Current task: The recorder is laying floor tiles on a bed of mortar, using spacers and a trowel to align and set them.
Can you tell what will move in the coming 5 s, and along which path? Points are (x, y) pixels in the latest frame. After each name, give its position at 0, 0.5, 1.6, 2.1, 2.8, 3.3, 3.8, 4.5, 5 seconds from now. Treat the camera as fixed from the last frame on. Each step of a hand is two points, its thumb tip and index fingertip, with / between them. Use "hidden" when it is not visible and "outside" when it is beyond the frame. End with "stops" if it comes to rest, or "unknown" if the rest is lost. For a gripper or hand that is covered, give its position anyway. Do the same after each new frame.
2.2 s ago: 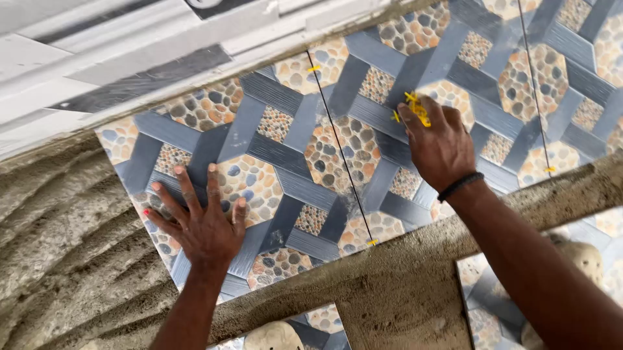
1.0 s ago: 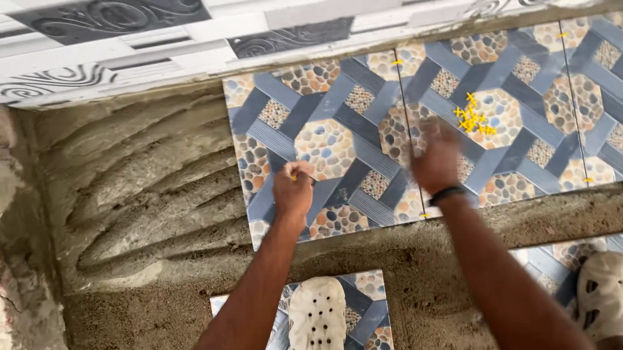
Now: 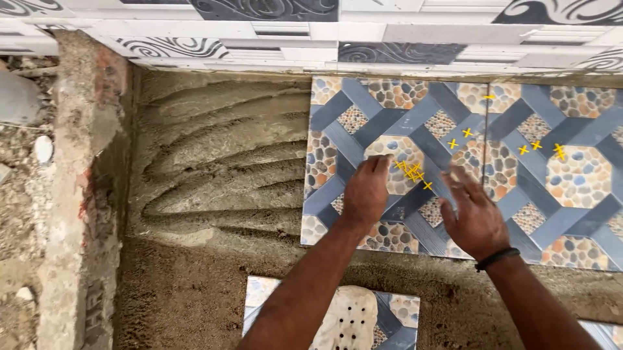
blue pebble-pattern floor tile: hidden outside outside outside (217, 108) (231, 137) (234, 129) (226, 130) (221, 132)
left hand: (380, 176)/(385, 155) (447, 190)/(476, 168) (495, 292)/(477, 287) outside (230, 226)/(252, 211) (177, 213)/(196, 214) (178, 198)/(198, 205) (173, 203)/(192, 206) (170, 203)/(191, 207)
right hand: (442, 201)/(447, 175) outside outside outside (375, 95)/(375, 123) (323, 164)/(323, 180) (325, 159)/(328, 169) (320, 157)/(315, 175) (317, 158)/(323, 170)

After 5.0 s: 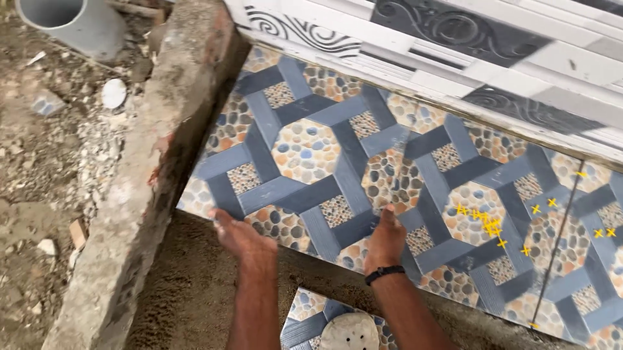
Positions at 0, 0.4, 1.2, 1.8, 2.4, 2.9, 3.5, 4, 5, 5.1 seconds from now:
blue pebble-pattern floor tile: (306, 152) (307, 148) (306, 136) (302, 140) (297, 145) (310, 150) (322, 153) (295, 136) stops
bunch of yellow cross spacers: (486, 222) (486, 222) (486, 222) (486, 222) (486, 222) (486, 222) (488, 230) (495, 237) hidden hidden
yellow cross tile spacer: hidden hidden hidden hidden hidden hidden hidden hidden (406, 218) (395, 210)
left hand: (210, 211)/(226, 212) (228, 214)/(247, 208) (225, 202)/(237, 217) (221, 209)/(233, 222) (217, 215)/(231, 220) (245, 211)/(251, 224) (262, 213)/(264, 231) (349, 228)/(342, 234) (432, 210)/(430, 198) (420, 200)/(417, 195)
right hand: (391, 206)/(385, 215) (390, 205)/(384, 216) (385, 191)/(371, 215) (381, 193)/(362, 212) (375, 195)/(359, 210) (469, 226)/(484, 220) (477, 240)/(486, 220) (487, 249)/(502, 230) (427, 216)/(429, 215) (418, 206)/(421, 206)

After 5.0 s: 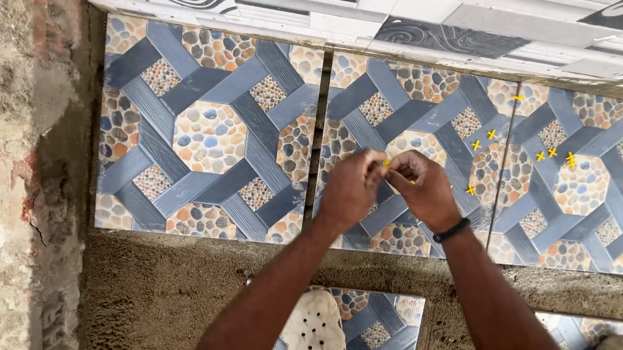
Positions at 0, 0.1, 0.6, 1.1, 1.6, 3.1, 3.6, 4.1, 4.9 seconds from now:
blue pebble-pattern floor tile: (414, 160) (414, 160) (414, 160) (414, 160) (414, 160) (364, 171) (360, 157) (342, 156) (328, 157)
yellow cross tile spacer: (386, 162) (374, 157) (312, 60) (253, 49) (253, 49) (253, 49) (252, 47) (250, 44) (253, 36)
left hand: (385, 168)/(382, 154) (372, 158)/(369, 153) (316, 47)/(318, 43) (317, 58)/(316, 43) (324, 210)/(321, 187) (292, 131)/(295, 131) (221, 42)/(220, 35) (228, 31)/(227, 24) (234, 31)/(243, 18)
right hand: (386, 172)/(389, 170) (373, 164)/(377, 163) (396, 138)/(401, 136) (450, 182)/(486, 167) (421, 247)/(419, 245) (396, 259)/(387, 273) (393, 257)/(382, 248) (371, 263)/(365, 255) (357, 257)/(350, 257)

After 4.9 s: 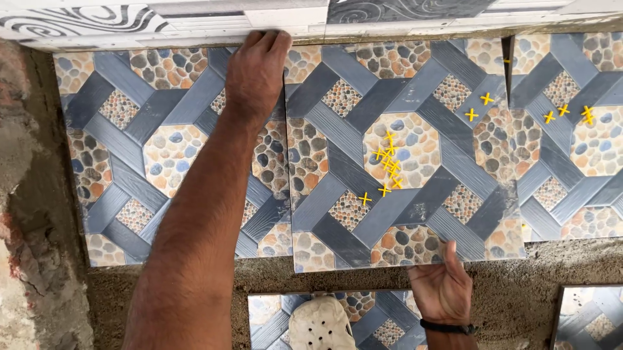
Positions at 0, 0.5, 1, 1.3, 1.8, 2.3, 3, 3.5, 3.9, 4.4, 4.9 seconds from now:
blue pebble-pattern floor tile: (175, 159) (175, 159) (175, 159) (175, 159) (175, 159) (175, 159) (175, 159) (175, 159) (195, 155) (189, 167) (189, 170)
blue pebble-pattern floor tile: (401, 151) (404, 153) (402, 149) (405, 140) (409, 131) (397, 131) (404, 134) (410, 136) (392, 141) (391, 146) (391, 138)
left hand: (278, 54)/(285, 39) (272, 50)/(278, 38) (267, 71)/(262, 51) (281, 127)/(282, 123) (299, 212)/(298, 202) (313, 204)/(300, 171) (330, 188)/(327, 111) (232, 166)/(188, 134) (152, 188)/(102, 201) (150, 203)/(101, 223) (138, 206)/(96, 231)
right hand: (453, 244)/(447, 246) (442, 243)/(437, 245) (447, 242)/(440, 244) (446, 236)/(440, 240) (448, 224)/(442, 230) (438, 223)/(433, 234) (441, 222)/(438, 236) (488, 209)/(498, 218) (460, 175)/(486, 170) (456, 174)/(490, 165) (455, 165)/(491, 152)

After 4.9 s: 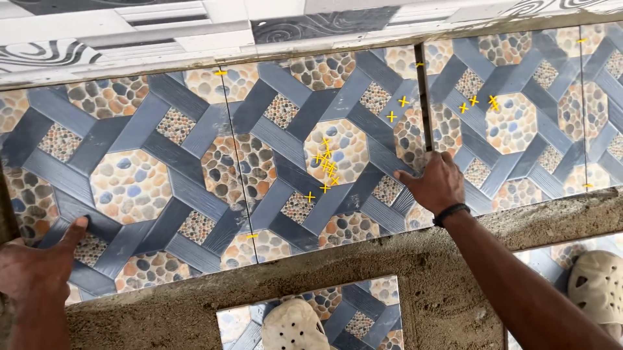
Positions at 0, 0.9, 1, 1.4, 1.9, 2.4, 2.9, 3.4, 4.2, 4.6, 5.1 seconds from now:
blue pebble-pattern floor tile: (130, 187) (201, 92) stops
blue pebble-pattern floor tile: (337, 153) (447, 107) stops
blue pebble-pattern floor tile: (510, 122) (510, 122) (510, 122) (510, 122) (510, 122) (579, 126) (614, 128) (615, 127) (605, 134) (590, 127) (584, 129)
left hand: (77, 227)/(26, 256) (105, 213)/(36, 231) (176, 169)/(133, 160) (428, 73)/(433, 62) (416, 39)/(415, 31) (429, 39)/(425, 44) (453, 22)/(450, 22) (455, 28)/(454, 23) (448, 143)/(447, 144) (433, 182)/(433, 178) (473, 129)/(498, 96)
right hand: (396, 176)/(427, 164) (411, 170)/(444, 142) (429, 166)/(458, 138) (509, 221)/(512, 216) (512, 223)/(500, 225) (527, 219)/(513, 229) (528, 220)/(544, 224) (531, 219)/(543, 225) (526, 210)/(542, 219) (524, 198)/(541, 206) (521, 201)/(538, 210)

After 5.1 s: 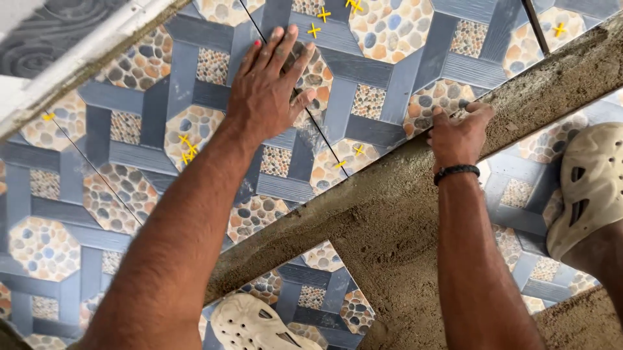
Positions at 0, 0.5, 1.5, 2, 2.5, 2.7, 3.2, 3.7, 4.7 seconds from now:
blue pebble-pattern floor tile: (390, 25) (385, 21) (81, 180) stops
blue pebble-pattern floor tile: (574, 19) (574, 19) (574, 19) (574, 19) (574, 19) (574, 19) (574, 19) (304, 66) (316, 61)
left hand: (313, 94)/(308, 46) (310, 112)/(304, 62) (254, 100)/(241, 86) (239, 53)/(218, 24) (186, 51)/(163, 32) (190, 53)/(163, 27) (180, 52)/(153, 26) (161, 84)/(133, 50) (166, 76)/(149, 53)
right hand: (437, 114)/(465, 108) (434, 116)/(465, 106) (479, 111)/(469, 109) (498, 139)/(509, 139) (370, 99)/(376, 96) (384, 96)/(388, 108) (400, 141)/(403, 139) (387, 137)/(393, 140) (400, 127)/(397, 127)

